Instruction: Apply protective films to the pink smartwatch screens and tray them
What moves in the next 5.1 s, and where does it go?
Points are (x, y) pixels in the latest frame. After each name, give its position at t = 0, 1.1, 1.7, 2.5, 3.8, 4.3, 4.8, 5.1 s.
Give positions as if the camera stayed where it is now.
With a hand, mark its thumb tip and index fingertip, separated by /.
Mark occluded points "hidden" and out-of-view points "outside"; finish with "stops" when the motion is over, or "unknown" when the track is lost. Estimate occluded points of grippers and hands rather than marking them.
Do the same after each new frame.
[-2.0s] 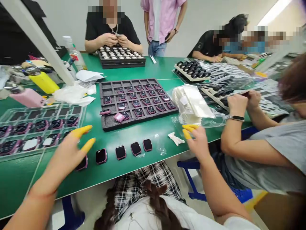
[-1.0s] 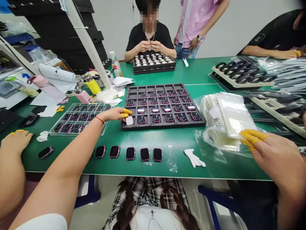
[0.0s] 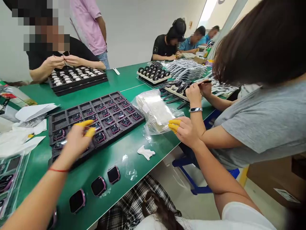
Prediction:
clear printed film backing sheet: (160, 112) hidden (203, 144) (203, 133) (102, 222) (110, 194) (108, 190) (112, 203)
stack of clear film sheets: (158, 110) (163, 119) (155, 102) (154, 100) (153, 105) stops
printed screen protector film: hidden hidden hidden hidden hidden hidden (113, 182) (111, 173)
left hand: (100, 131)/(97, 125) (157, 105)/(159, 106) (155, 100)/(153, 100) (155, 96)/(153, 95) outside (104, 213)/(89, 192) (105, 212)/(94, 188) (112, 213)/(111, 183)

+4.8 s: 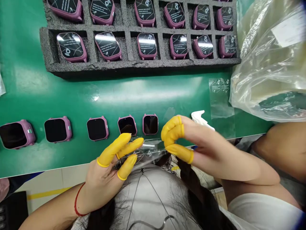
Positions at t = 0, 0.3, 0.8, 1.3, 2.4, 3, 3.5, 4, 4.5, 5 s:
clear printed film backing sheet: (148, 150) (153, 171) (154, 171) (154, 169) (154, 170) (154, 169) (146, 169) (137, 174) (126, 177) (128, 170)
printed screen protector film: (160, 146) (153, 124) (151, 124) (151, 124) (151, 124) (151, 123) (147, 126) stops
printed screen protector film: hidden hidden hidden hidden hidden hidden hidden (135, 164) (128, 127) (130, 128)
left hand: (132, 161)/(128, 136) (143, 170)/(158, 146) (142, 171)/(156, 139) (143, 171)/(155, 138) (142, 169)/(155, 145) (144, 170)/(153, 135) (126, 172)/(108, 141) (123, 173)/(101, 142) (114, 180)/(129, 154) (123, 181)/(131, 145)
right hand: (168, 146)/(170, 152) (158, 116)/(165, 120) (156, 116)/(162, 122) (156, 114)/(162, 120) (155, 115)/(161, 120) (157, 112)/(162, 117) (163, 137)/(163, 141) (136, 156)/(139, 160) (125, 115)/(136, 119) (128, 117)/(135, 121)

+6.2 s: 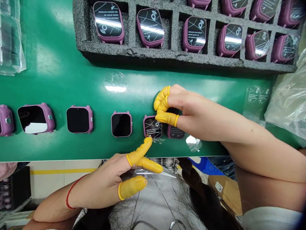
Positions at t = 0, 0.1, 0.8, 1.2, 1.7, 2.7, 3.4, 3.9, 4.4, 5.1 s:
clear printed film backing sheet: (155, 175) (155, 175) (154, 184) (141, 198) (114, 218) (122, 191) (131, 182) (123, 182) (118, 172) (119, 169)
left hand: (145, 180)/(160, 169) (145, 179)/(159, 170) (141, 180)/(158, 154) (117, 187)/(117, 175) (93, 228)/(102, 218) (108, 175)/(117, 149) (124, 171)/(137, 167) (110, 173)/(108, 146) (101, 167)/(92, 141) (102, 161)/(100, 137)
right hand: (157, 115)/(166, 122) (157, 115)/(165, 122) (177, 99)/(174, 105) (156, 227)/(147, 201) (127, 217)/(115, 186) (139, 144)/(139, 147) (138, 142)/(142, 150) (143, 145)/(142, 148) (136, 160)/(139, 162) (143, 170)/(138, 176)

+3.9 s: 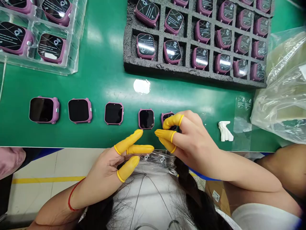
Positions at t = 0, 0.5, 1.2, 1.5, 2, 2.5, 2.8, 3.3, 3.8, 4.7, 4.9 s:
clear printed film backing sheet: (153, 161) (150, 153) (150, 150) (154, 166) (154, 157) (154, 157) (154, 157) (154, 155) (154, 156) (141, 161) (131, 167)
printed screen protector film: hidden hidden (157, 148) (153, 118) (147, 119) stops
left hand: (138, 157)/(142, 132) (132, 151)/(131, 127) (133, 146)/(131, 127) (139, 156)/(149, 146) (141, 158)/(156, 136) (142, 157)/(157, 137) (141, 157)/(155, 137) (142, 155)/(155, 131) (142, 155)/(157, 137) (125, 158)/(112, 121) (120, 161)/(102, 120)
right hand: (165, 134)/(164, 137) (164, 144)/(164, 147) (170, 150)/(167, 154) (161, 111)/(168, 116) (152, 108)/(157, 115) (153, 109)/(158, 115) (153, 108)/(158, 115) (152, 109)/(158, 115) (152, 109)/(158, 115) (152, 144)/(150, 147) (139, 153)/(140, 154)

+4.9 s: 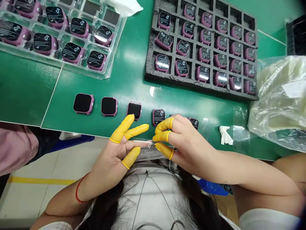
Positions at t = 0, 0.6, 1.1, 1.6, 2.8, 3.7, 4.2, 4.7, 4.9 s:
clear printed film backing sheet: (149, 151) (139, 155) (137, 148) (137, 147) (138, 147) (125, 148) (115, 151) (118, 158) (125, 158)
pink smartwatch: (134, 111) (134, 111) (134, 111) (134, 111) (134, 111) (134, 111) (134, 111) (145, 115) (151, 115)
pink smartwatch: (109, 106) (109, 106) (109, 106) (109, 106) (109, 106) (109, 106) (109, 106) (110, 106) (117, 105)
printed screen protector film: (150, 148) (139, 109) (135, 110) (134, 111) (134, 111) (133, 108) (133, 108) (144, 115) (150, 115)
left hand: (140, 147)/(128, 113) (125, 142)/(135, 130) (128, 138)/(137, 123) (128, 138)/(137, 120) (128, 139)/(138, 128) (102, 134)/(111, 125) (93, 130)/(100, 122) (106, 125)/(105, 109) (117, 124)/(111, 107)
right hand: (157, 141)/(155, 143) (145, 102)/(150, 106) (140, 103)/(143, 107) (139, 103)/(143, 107) (139, 104)/(143, 108) (150, 108)/(147, 90) (139, 125)/(134, 93) (147, 120)/(139, 103) (151, 121)/(145, 104)

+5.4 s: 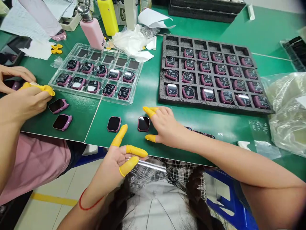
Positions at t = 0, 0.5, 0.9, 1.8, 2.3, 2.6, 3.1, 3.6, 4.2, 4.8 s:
clear printed film backing sheet: (146, 169) (139, 163) (145, 163) (142, 159) (140, 163) (147, 165) (156, 168) (157, 163) stops
pink smartwatch: (144, 124) (163, 134) (158, 138) (153, 136) stops
printed screen protector film: hidden hidden hidden (148, 154) (154, 150) (163, 143) (154, 135) stops
left hand: (140, 151)/(122, 126) (131, 158)/(113, 131) (136, 156)/(119, 131) (130, 164)/(117, 141) (128, 155)/(121, 134) (138, 163)/(141, 144) (150, 164)/(158, 149) (150, 158)/(159, 145) (150, 157)/(160, 148) (150, 157)/(159, 156)
right hand: (150, 134)/(147, 115) (163, 140)/(159, 125) (160, 142)/(157, 126) (153, 150)/(149, 145) (160, 147)/(160, 150) (169, 138)/(169, 141) (159, 126)/(160, 131) stops

